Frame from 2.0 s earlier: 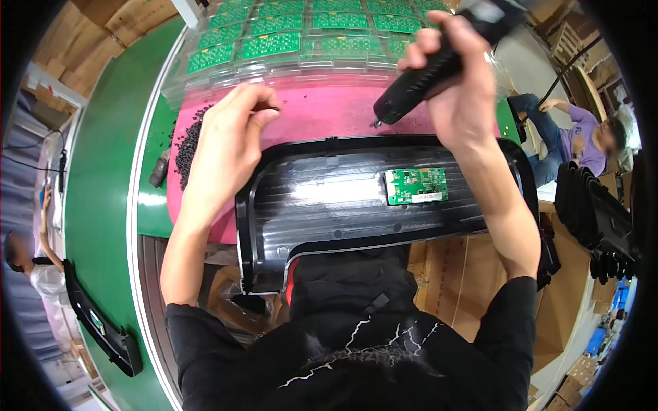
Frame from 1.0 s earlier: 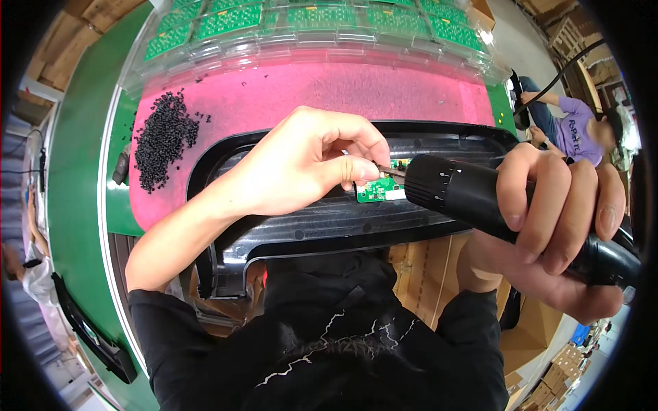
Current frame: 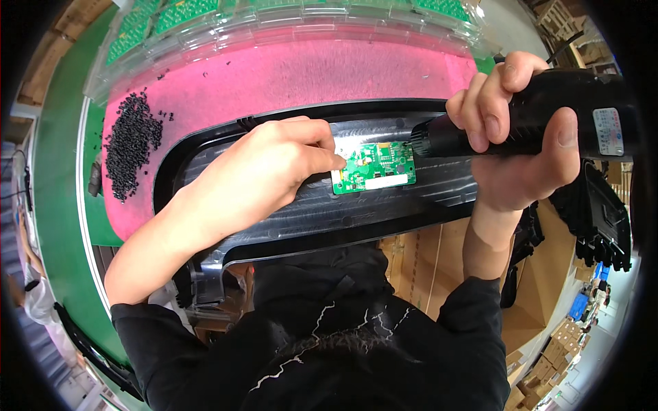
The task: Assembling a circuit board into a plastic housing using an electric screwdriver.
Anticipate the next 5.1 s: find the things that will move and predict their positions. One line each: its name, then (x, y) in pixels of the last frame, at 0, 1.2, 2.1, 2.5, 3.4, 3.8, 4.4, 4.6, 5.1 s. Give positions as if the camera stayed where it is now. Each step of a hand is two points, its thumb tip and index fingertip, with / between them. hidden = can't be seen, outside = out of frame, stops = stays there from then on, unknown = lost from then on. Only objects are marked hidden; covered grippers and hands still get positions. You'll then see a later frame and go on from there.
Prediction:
black electric screwdriver: (524, 118) (500, 242) (500, 234) (509, 225) (447, 29) (464, 48) (519, 228) (521, 236) (477, 235)
left hand: (312, 167)/(342, 160) (344, 161)/(366, 152) (347, 145)/(365, 138) (323, 118)/(342, 109) (314, 125)/(326, 111) (318, 134)/(325, 117) (335, 170)/(356, 142) (328, 160)/(352, 133) (328, 128)/(337, 111)
right hand: (574, 121)/(499, 75) (578, 369)/(609, 282) (574, 368)/(609, 292) (581, 365)/(610, 239) (430, 5)/(352, 29) (446, 68)/(332, 54) unknown

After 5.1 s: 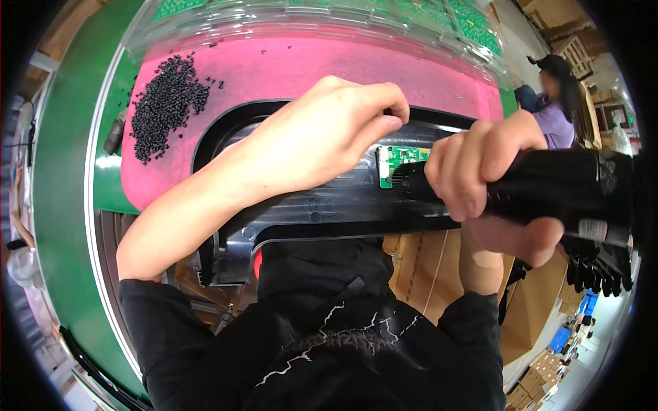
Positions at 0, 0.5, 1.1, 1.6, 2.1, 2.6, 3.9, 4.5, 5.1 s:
black electric screwdriver: (519, 187) (516, 182) (533, 198) (526, 225) (525, 241) (544, 193) (450, 71) stops
black plastic housing: (360, 177) (360, 177) (360, 177) (360, 177) (360, 177) (360, 177) (358, 145) (38, 115) (41, 177)
green circuit board: (407, 164) (407, 164) (407, 164) (407, 164) (407, 164) (407, 164) (346, 161) hidden hidden
black plastic housing: hidden hidden hidden hidden hidden hidden hidden (600, 234) (621, 282)
left hand: (387, 126)/(395, 115) (375, 154)/(399, 132) (389, 178)/(415, 149) (396, 185)/(414, 155) (405, 207)/(428, 171) (365, 180)/(400, 141) (161, 245)/(178, 212) (60, 274)/(54, 248) (73, 171)/(85, 140)
right hand: (564, 271)/(496, 154) (531, 268)/(460, 156) (606, 297)/(586, 194) (593, 319)/(597, 236) (587, 313)/(592, 245) (591, 231)/(554, 161) (600, 167)/(609, 140) (591, 262)/(598, 249) unknown

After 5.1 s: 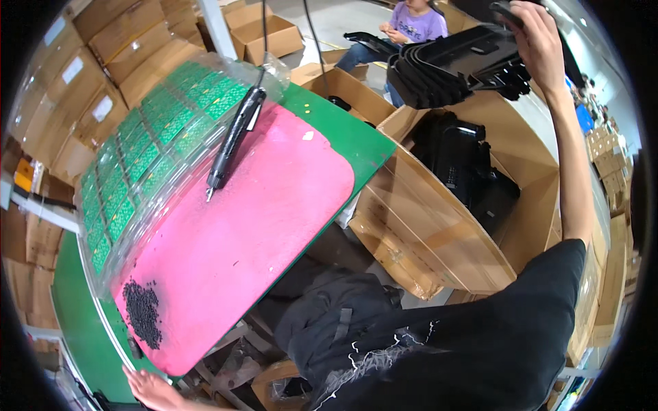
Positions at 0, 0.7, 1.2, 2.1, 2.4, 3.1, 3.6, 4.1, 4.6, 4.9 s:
black electric screwdriver: (235, 139) (235, 139) (235, 139) (235, 139) (235, 139) (235, 139) (235, 139) (218, 139) (164, 165) (145, 205)
black plastic housing: (111, 397) outside stops
black plastic housing: (519, 26) (240, 250) (241, 254) (241, 254) (241, 254) (241, 254) (237, 260) (253, 246) stops
green circuit board: hidden hidden (156, 152) (205, 226) (236, 214) (254, 232) (244, 225) stops
left hand: (128, 384)/(122, 364) (172, 329)/(176, 336) (178, 322)/(174, 320) (174, 259)/(171, 226) (205, 254)/(190, 220) (226, 263)/(211, 234) (127, 252)/(123, 244) (150, 276)/(146, 273) (149, 250)/(147, 245) (186, 240)/(183, 231)
right hand: (520, 26)/(514, 14) (225, 274)/(220, 260) (155, 154)/(133, 153) (209, 216)/(159, 195) (250, 214)/(224, 178) (270, 221)/(246, 199) (252, 164)/(235, 127) (222, 99)/(228, 73) (173, 97)/(158, 113) (173, 152)/(163, 131)

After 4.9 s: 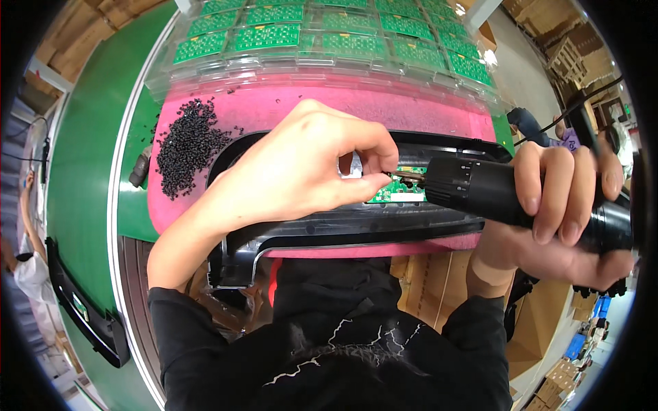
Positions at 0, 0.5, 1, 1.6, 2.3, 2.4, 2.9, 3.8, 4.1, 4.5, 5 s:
black electric screwdriver: (524, 196) (508, 190) (511, 148) (510, 137) (491, 106) (490, 107) (502, 120) (499, 111) (506, 166) (500, 171) (487, 135)
left hand: (374, 181)/(380, 165) (378, 174)/(381, 163) (359, 161)/(362, 152) (334, 163)/(372, 162) (327, 162)/(363, 158) (326, 166)/(361, 160) (325, 171)/(358, 167) (324, 171)/(362, 166) (359, 174)/(379, 161) (366, 165)/(379, 148) (337, 133)/(348, 123)
right hand: (615, 275)/(609, 183) (588, 281)/(583, 182) (588, 203)/(544, 120) (550, 134)/(496, 103) (507, 84)/(462, 74) (510, 86)/(459, 73) (539, 96)/(485, 81) (537, 113)/(464, 87) (608, 193)/(545, 124) (621, 247)/(581, 141) (592, 174)/(480, 77)

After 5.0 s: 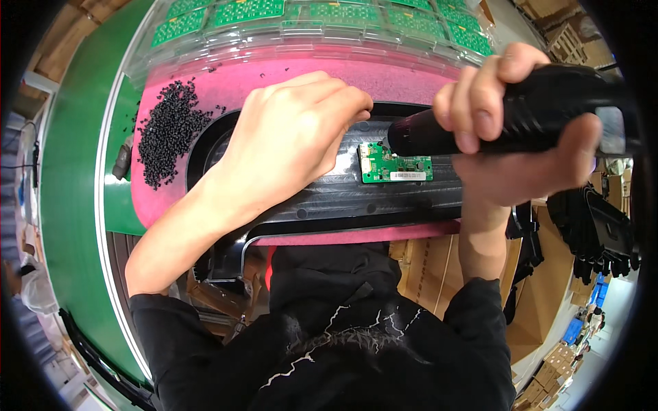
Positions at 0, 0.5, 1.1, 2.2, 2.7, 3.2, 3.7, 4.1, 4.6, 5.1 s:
black electric screwdriver: (514, 118) (490, 81) (515, 150) (516, 167) (511, 171) (510, 177) (520, 205) (516, 221) (540, 184) (539, 164)
left hand: (347, 117)/(360, 105) (355, 115)/(352, 106) (358, 148)/(356, 134) (357, 153)/(357, 144) (370, 149)/(357, 137) (358, 170)/(354, 154) (375, 177)/(373, 160) (375, 191)/(377, 170) (354, 184)/(380, 143) (348, 128)/(361, 109)
right hand: (610, 161)/(510, 61) (521, 68)/(424, 58) (608, 243)/(532, 106) (581, 255)/(497, 141) (532, 274)/(452, 144) (553, 301)/(475, 159) (588, 334)/(592, 210) (584, 325)/(583, 226) (595, 242)/(546, 158) (583, 213)/(512, 138)

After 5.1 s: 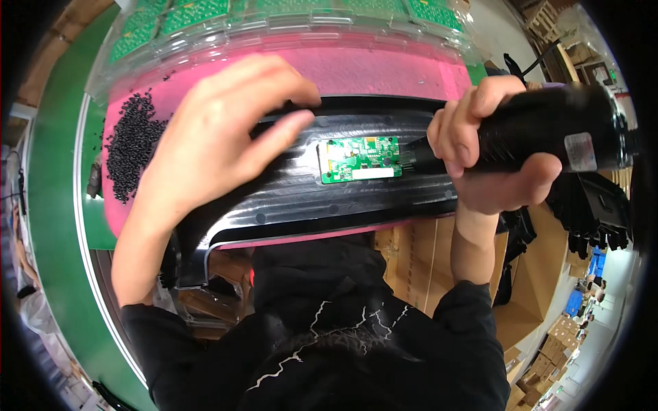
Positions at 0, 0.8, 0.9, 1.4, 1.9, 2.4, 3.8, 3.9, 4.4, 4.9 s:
black electric screwdriver: (519, 134) (374, 47) stops
black plastic housing: (327, 172) (339, 206) (302, 128) (33, 257) (56, 274) stops
green circuit board: (361, 159) (337, 214) (246, 158) (112, 241) (57, 292) stops
black plastic housing: hidden hidden hidden (577, 185) (589, 186) (493, 111) (328, 176) stops
green circuit board: hidden hidden hidden hidden hidden hidden (308, 8) (350, 32) (357, 120) (352, 155)
left hand: (289, 117)/(299, 95) (162, 252)/(161, 223) (107, 270)/(93, 254) (59, 298)/(53, 272) (48, 253)/(57, 239) (203, 45)/outside (285, 120)/(275, 28) (311, 111)/(310, 45) (308, 153)/(327, 89) (307, 183)/(319, 135)
right hand: (574, 177)/(473, 99) (600, 209)/(603, 130) (614, 239)/(625, 190) (597, 232)/(606, 213) (609, 225)/(617, 212) (505, 204)/(506, 195) outside (356, 72)/outside (399, 149)/(418, 92) (396, 176)/(393, 129)

